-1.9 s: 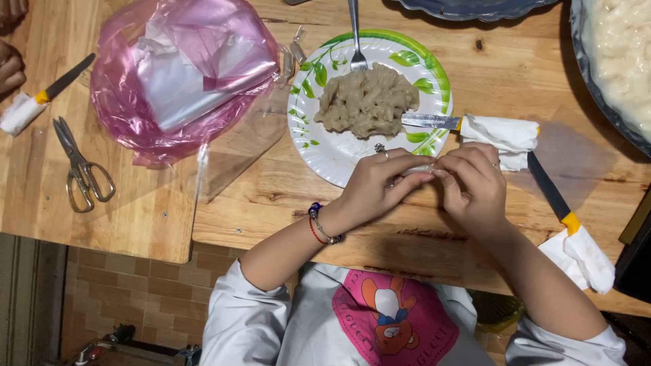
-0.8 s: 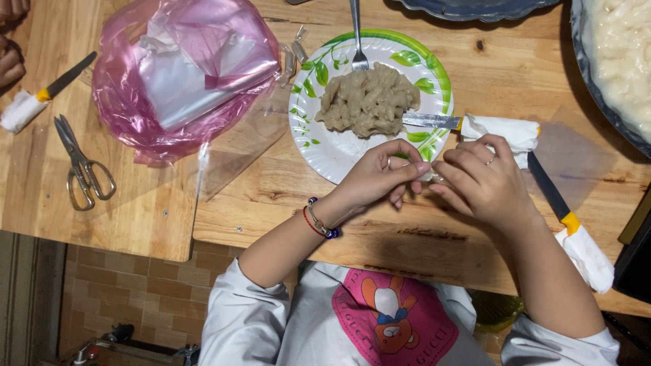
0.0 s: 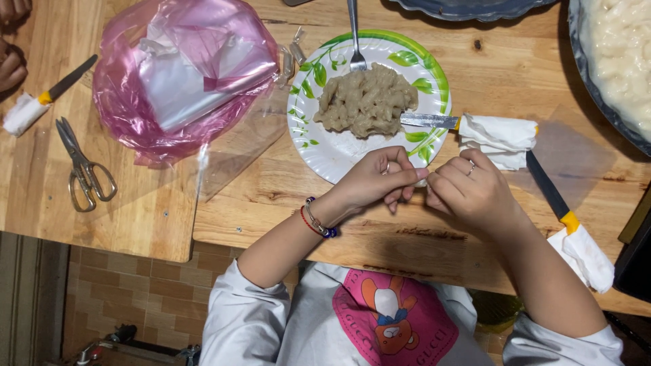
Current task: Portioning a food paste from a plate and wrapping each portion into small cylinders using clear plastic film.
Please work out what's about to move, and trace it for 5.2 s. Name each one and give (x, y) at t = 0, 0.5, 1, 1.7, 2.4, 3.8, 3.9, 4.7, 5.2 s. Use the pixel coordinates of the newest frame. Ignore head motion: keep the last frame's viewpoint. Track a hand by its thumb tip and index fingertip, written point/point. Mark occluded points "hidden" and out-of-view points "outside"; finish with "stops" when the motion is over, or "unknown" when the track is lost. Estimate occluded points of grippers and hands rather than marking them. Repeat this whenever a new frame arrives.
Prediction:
plastic-wrapped paste cylinder: (420, 181) (422, 169) (416, 168) (408, 167) (418, 183) hidden hidden (418, 181) (415, 165)
left hand: (422, 173)/(407, 178) (429, 184)/(420, 175) (419, 197)/(421, 192) (418, 164)/(414, 157) (421, 180)/(441, 171) (416, 177)/(436, 158) (419, 176)/(442, 158) (414, 174)/(420, 185) (418, 169)/(419, 155)
right hand: (428, 188)/(434, 182) (437, 174)/(438, 180) (443, 174)/(442, 180) (421, 199)/(436, 155) (452, 175)/(455, 167) (429, 182)/(433, 181) (435, 180)/(438, 180) (433, 172)/(437, 173) (430, 166)/(428, 168)

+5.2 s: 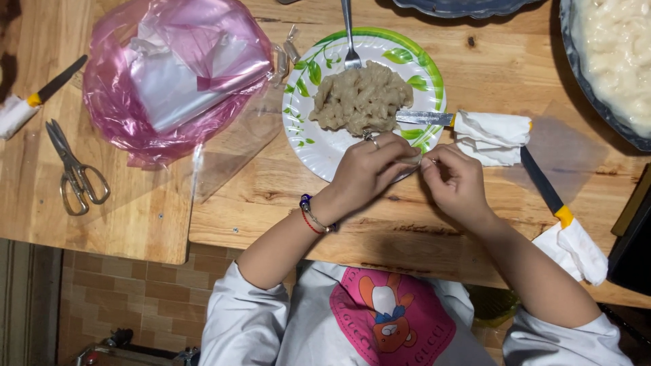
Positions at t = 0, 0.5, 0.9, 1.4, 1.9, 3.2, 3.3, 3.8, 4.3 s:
plastic-wrapped paste cylinder: (411, 163) (407, 159) (404, 155) (419, 166) (421, 174) (372, 142) (367, 139) (352, 112) hidden
left hand: (414, 166)/(415, 152) (411, 181)/(418, 172) (413, 167)/(413, 147) (417, 179)/(424, 156) (417, 182)/(427, 163) (354, 135)/(375, 132) (352, 120)/(383, 131) (349, 104)/(367, 117) (293, 40)/(267, 51)
right hand: (425, 163)/(424, 165) (433, 166)/(446, 181) (446, 175)/(451, 130) (427, 178)/(437, 160) (434, 181)/(441, 167) (433, 172)/(436, 162) (431, 173)/(434, 165) (425, 175)/(425, 169) (423, 173)/(425, 170)

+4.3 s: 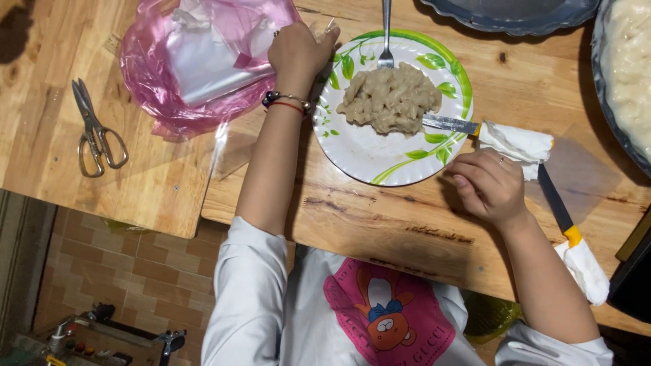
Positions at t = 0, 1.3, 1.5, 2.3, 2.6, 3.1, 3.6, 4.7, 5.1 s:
plastic-wrapped paste cylinder: hidden (416, 177) (410, 161) (408, 156) (403, 149) (405, 148) (413, 159) (428, 173) (454, 179)
plastic-wrapped paste cylinder: hidden (432, 192) (439, 176) (458, 158) (459, 160) (481, 164) (470, 185) hidden hidden
plastic-wrapped paste cylinder: hidden (415, 201) (415, 182) (416, 175) (414, 170) (421, 168) (440, 171) hidden hidden
left hand: (335, 30)/(307, 38) (431, 171)/(445, 169) (441, 164)/(446, 152) (437, 147)/(451, 137) (429, 137)/(446, 126) (423, 130)/(447, 124) (435, 142)/(462, 132) (438, 162)/(464, 142) (453, 183)/(477, 167)
right hand: (452, 171)/(454, 168) (464, 166)/(447, 179) (455, 166)/(457, 159) (459, 168)/(463, 156) (460, 170)/(458, 156) (461, 176)/(469, 174) (435, 182)/(452, 173) (447, 197)/(446, 179) (459, 193)/(441, 183)

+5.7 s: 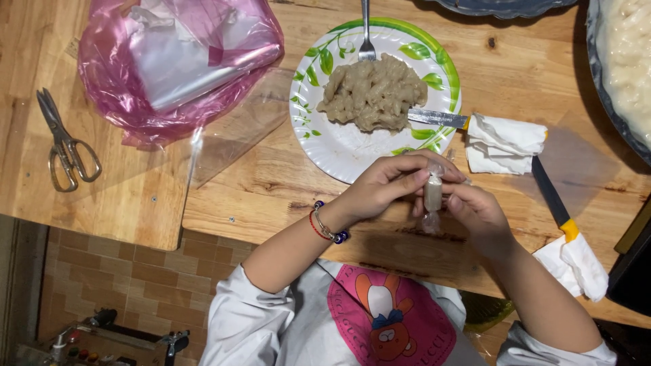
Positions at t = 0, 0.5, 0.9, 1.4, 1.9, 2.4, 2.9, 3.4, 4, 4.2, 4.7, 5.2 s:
plastic-wrapped paste cylinder: (433, 193) (435, 189) (443, 170) (451, 167) (447, 171) (442, 175) (439, 181) (438, 181) (420, 169) (417, 168) (418, 167) (423, 159)
left hand: (426, 170)/(452, 179) (424, 178)/(440, 176) (422, 169)/(435, 154) (419, 162)/(434, 154) (423, 163)/(435, 148) (433, 185)/(444, 161) (430, 190)/(437, 169) (428, 178)/(438, 160) (413, 149)/(435, 150) (410, 148)/(429, 148) (419, 165)/(432, 143) (427, 169)/(434, 137)
right hand: (453, 200)/(422, 194) (464, 187)/(423, 196) (451, 189)/(433, 178) (455, 191)/(461, 158) (466, 181)/(453, 164) (460, 180)/(452, 168) (452, 194)/(451, 178) (442, 206)/(454, 177) (452, 207)/(442, 181) (461, 211)/(446, 182) (464, 209)/(447, 180) (467, 194)/(451, 169)

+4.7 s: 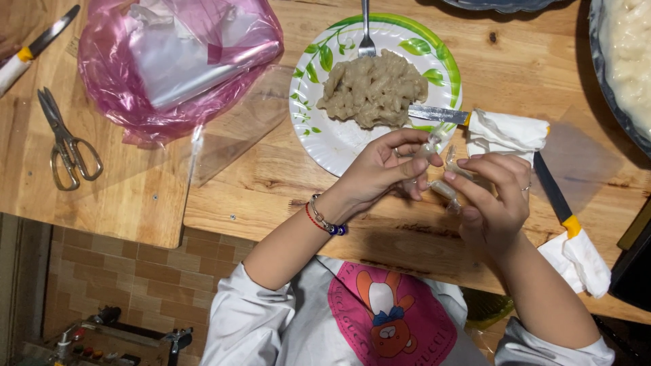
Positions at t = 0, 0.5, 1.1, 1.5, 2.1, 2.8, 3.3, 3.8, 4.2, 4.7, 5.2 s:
plastic-wrapped paste cylinder: (418, 163) (423, 155) (394, 129) (269, 78) (265, 74) stops
plastic-wrapped paste cylinder: (461, 171) (461, 171) (461, 171) (461, 171) (479, 164) (433, 187) (428, 182) (430, 184) (427, 175) (433, 182) (425, 190)
left hand: (419, 161)/(432, 139) (427, 165)/(434, 132) (405, 140)/(402, 110) (270, 81)/(256, 60) (418, 164)/(416, 137) (436, 199)/(437, 178) (437, 194)/(440, 178) (433, 177)/(438, 191) (431, 174)/(433, 188) (431, 173)/(432, 206) (428, 169)/(424, 220)
right hand: (463, 204)/(447, 176) (467, 189)/(451, 165) (466, 183)/(454, 163) (483, 153)/(476, 152) (466, 176)/(485, 166) (455, 182)/(460, 180) (465, 177)/(465, 176) (464, 182)/(479, 167) (470, 180)/(468, 176) (466, 181)/(461, 177) (450, 181)/(459, 179)

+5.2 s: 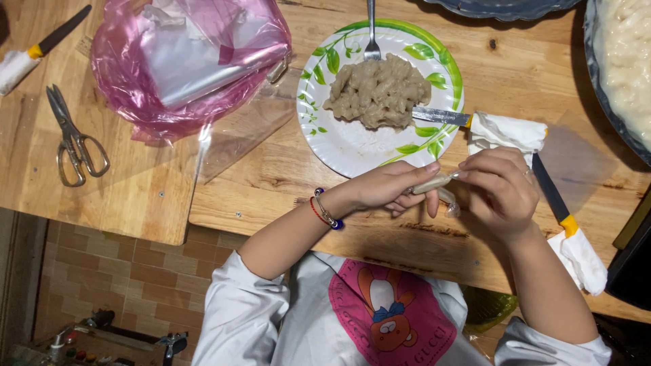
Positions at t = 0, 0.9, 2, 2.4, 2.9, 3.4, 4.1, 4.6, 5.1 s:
plastic-wrapped paste cylinder: (431, 184) (435, 177) (439, 182) (441, 182) (427, 149) (433, 166) (431, 181) (431, 176) (432, 170)
left hand: (434, 163)/(430, 214) (437, 165)/(415, 201) (443, 182)/(421, 205) (440, 178)/(421, 203) (419, 144)/(450, 147) (437, 181)/(450, 168) (437, 173)/(436, 186) (442, 181)/(440, 177) (441, 175)/(435, 172)
right hand: (455, 176)/(465, 173) (469, 168)/(462, 146) (464, 178)/(477, 159) (492, 157)/(492, 159) (463, 186)/(468, 169) (451, 174)/(455, 170) (451, 187)/(459, 183) (462, 175)/(467, 174) (463, 174)/(467, 172)

